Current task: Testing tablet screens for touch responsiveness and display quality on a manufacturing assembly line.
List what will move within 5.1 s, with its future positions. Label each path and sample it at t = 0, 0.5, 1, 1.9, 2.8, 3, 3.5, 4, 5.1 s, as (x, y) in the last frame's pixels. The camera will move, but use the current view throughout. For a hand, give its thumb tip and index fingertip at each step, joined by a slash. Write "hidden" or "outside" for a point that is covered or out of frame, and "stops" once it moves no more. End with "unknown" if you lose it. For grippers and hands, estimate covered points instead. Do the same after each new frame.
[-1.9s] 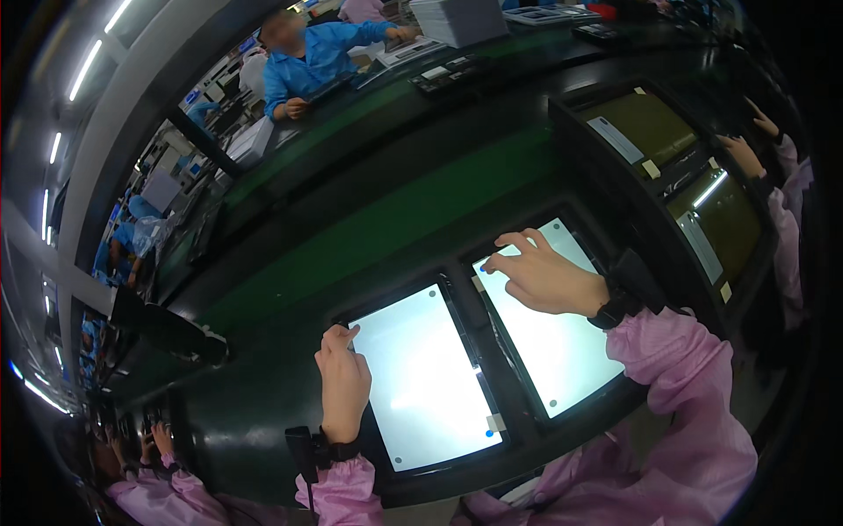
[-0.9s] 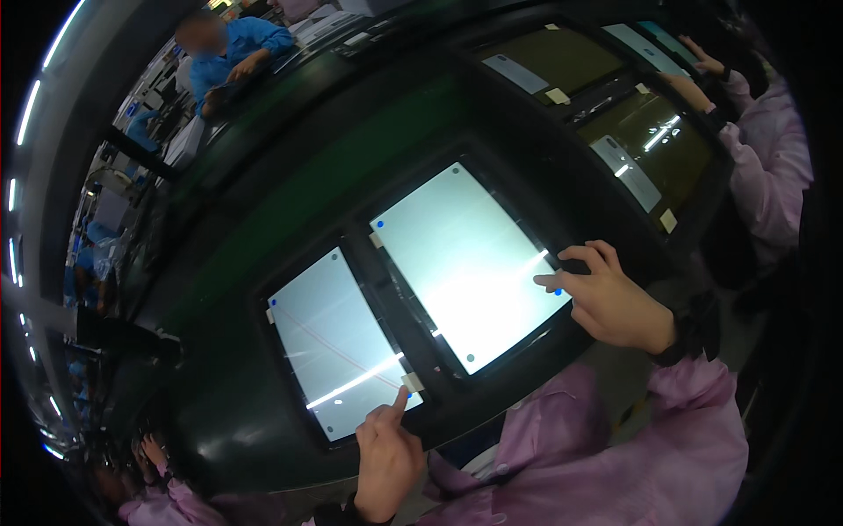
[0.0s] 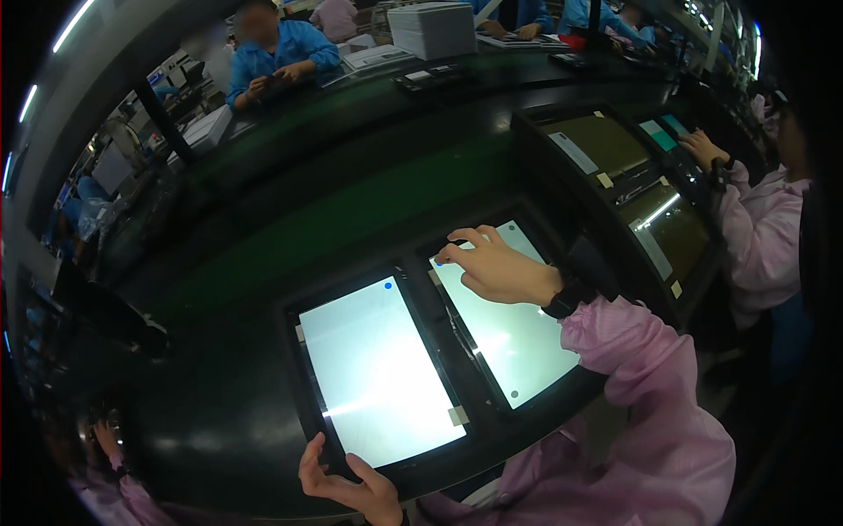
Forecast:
left hand: (352, 453)/(311, 455) (348, 449)/(309, 446) (337, 446)/(304, 436) (353, 319)/(365, 288) (340, 480)/(354, 444) (345, 485)/(355, 453) (344, 377)/(349, 341) (357, 319)/(368, 285) (351, 444)/(351, 418)
right hand: (466, 271)/(448, 258) (578, 337)/(555, 316) (617, 348)/(594, 323) (533, 254)/(514, 232) (547, 408)/(512, 382) (553, 407)/(521, 378) (563, 370)/(551, 339) (538, 258)/(522, 230) (542, 404)/(515, 377)

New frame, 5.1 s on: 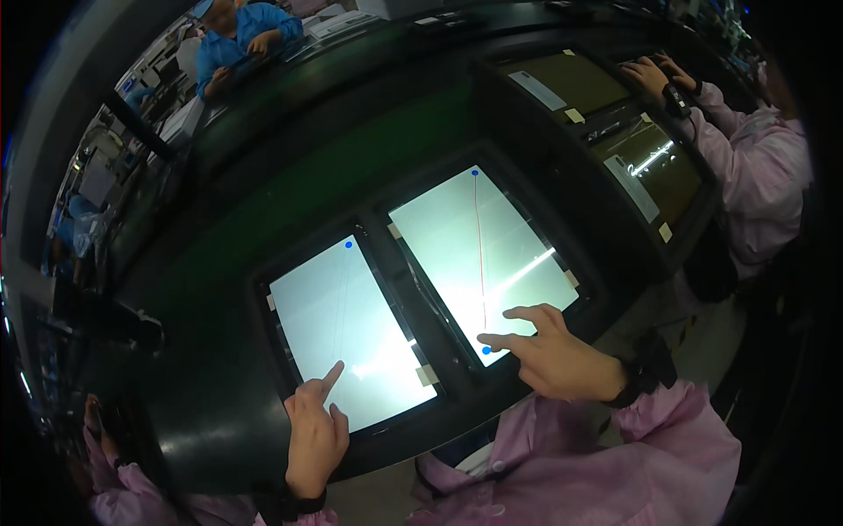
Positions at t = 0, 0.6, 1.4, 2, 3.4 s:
left hand: (331, 413)/(326, 386) (315, 379)/(310, 347) (319, 360)/(321, 329) (326, 465)/(324, 443) (329, 282)/(330, 249)
right hand: (522, 364)/(490, 336) (548, 328)/(530, 299) (548, 314)/(535, 289) (555, 306)/(535, 280) (430, 228)/(412, 209)

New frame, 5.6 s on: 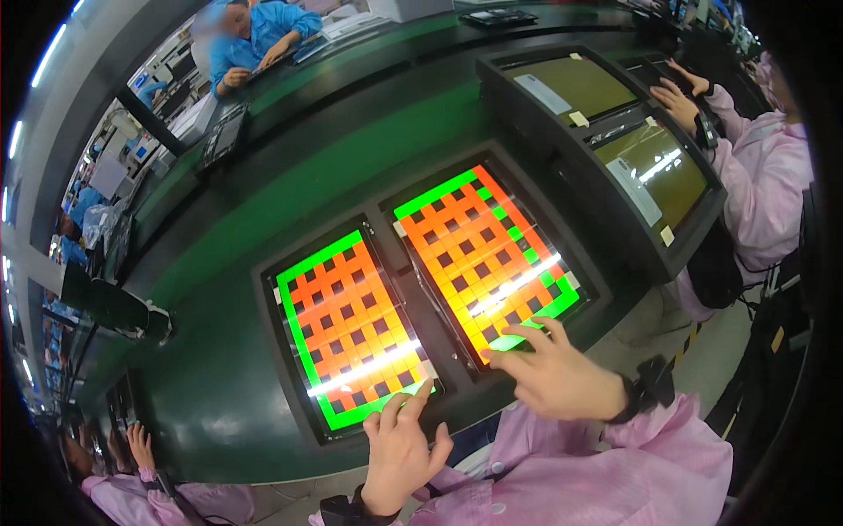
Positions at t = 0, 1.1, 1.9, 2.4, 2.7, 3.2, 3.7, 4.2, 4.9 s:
left hand: (437, 430)/(421, 386) (341, 326)/(333, 291) (366, 358)/(361, 316) (308, 332)/(295, 296) (315, 352)/(304, 325) (334, 383)/(324, 350) (369, 412)/(366, 374) (295, 337)/(290, 301) (309, 337)/(305, 301)
right hand: (520, 372)/(497, 344) (441, 225)/(425, 209) (480, 293)/(464, 272) (490, 224)/(473, 200) (499, 245)/(492, 224) (510, 287)/(496, 257) (520, 330)/(498, 306) (553, 284)/(534, 257) (491, 278)/(473, 253)

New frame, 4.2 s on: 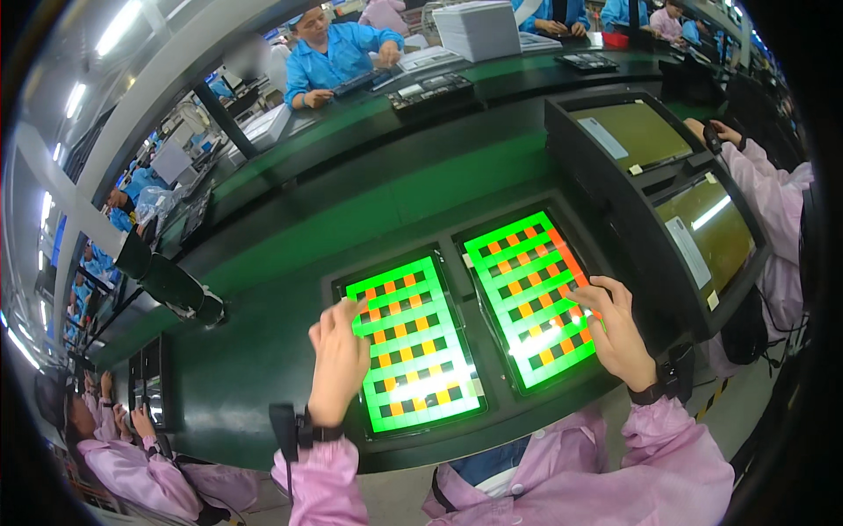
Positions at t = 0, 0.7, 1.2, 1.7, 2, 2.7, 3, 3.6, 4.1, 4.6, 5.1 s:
left hand: (356, 342)/(358, 309) (369, 343)/(373, 310) (405, 428)/(415, 394) (411, 390)/(421, 350) (401, 417)/(390, 383) (376, 417)/(351, 394) (374, 416)/(354, 395) (393, 357)/(405, 317) (427, 424)/(442, 387) (371, 414)/(376, 381) (399, 339)/(401, 302)
right hand: (595, 321)/(581, 296) (541, 312)/(528, 288) (538, 263)/(528, 240) (580, 301)/(566, 276) (566, 275)/(554, 254) (612, 317)/(594, 286) (581, 357)/(558, 328) (626, 354)/(610, 318) (586, 369)/(565, 338) (597, 350)/(582, 319) (607, 293)/(611, 269)

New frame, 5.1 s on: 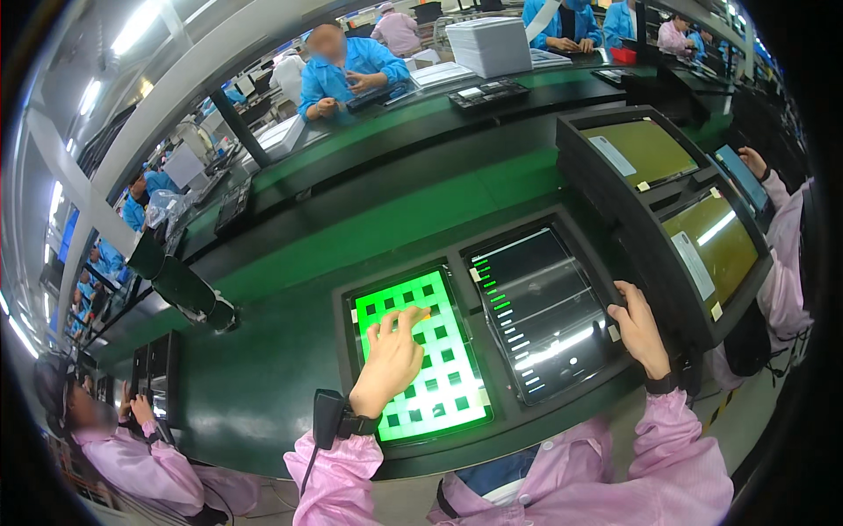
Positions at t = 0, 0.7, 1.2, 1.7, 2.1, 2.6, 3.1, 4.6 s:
black foam tray with two tablets: (482, 334) (236, 389) stops
black foam tray with two tablets: (674, 193) (674, 193) (674, 193) (664, 194) (624, 202) (470, 358) (474, 341) (474, 341)
left hand: (408, 351)/(411, 315) (362, 451)/(333, 429) (544, 419)/(561, 397) (686, 350)/(688, 318) (518, 351)/(538, 303) (287, 385)/(311, 377) (374, 333)/(377, 308) (366, 454)/(361, 441)
right hand: (613, 308)/(617, 285) (368, 410)/(350, 378) (729, 348)/(743, 312) (706, 326)/(723, 292) (740, 332)/(731, 312) (553, 450)/(551, 414) (585, 295)/(569, 282) (560, 275)/(545, 254)

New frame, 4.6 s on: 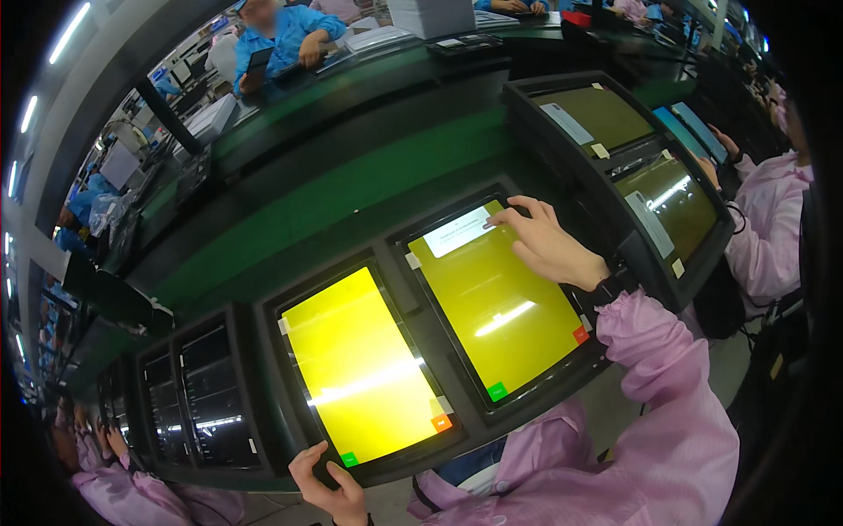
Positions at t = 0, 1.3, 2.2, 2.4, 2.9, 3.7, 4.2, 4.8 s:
left hand: (330, 461)/(321, 448) (350, 482)/(336, 461) (299, 384)/(279, 348) (287, 381)/(269, 356) (288, 380)/(261, 350) (282, 388)/(261, 355) (278, 382)/(260, 351) (275, 386)/(258, 355)
right hand: (518, 243)/(500, 221) (547, 400)/(515, 393) (502, 277)/(487, 247) (544, 289)/(525, 249) (660, 220)/(649, 200) (641, 124)/(625, 103) (722, 225)/(716, 209) (676, 155)/(664, 137)

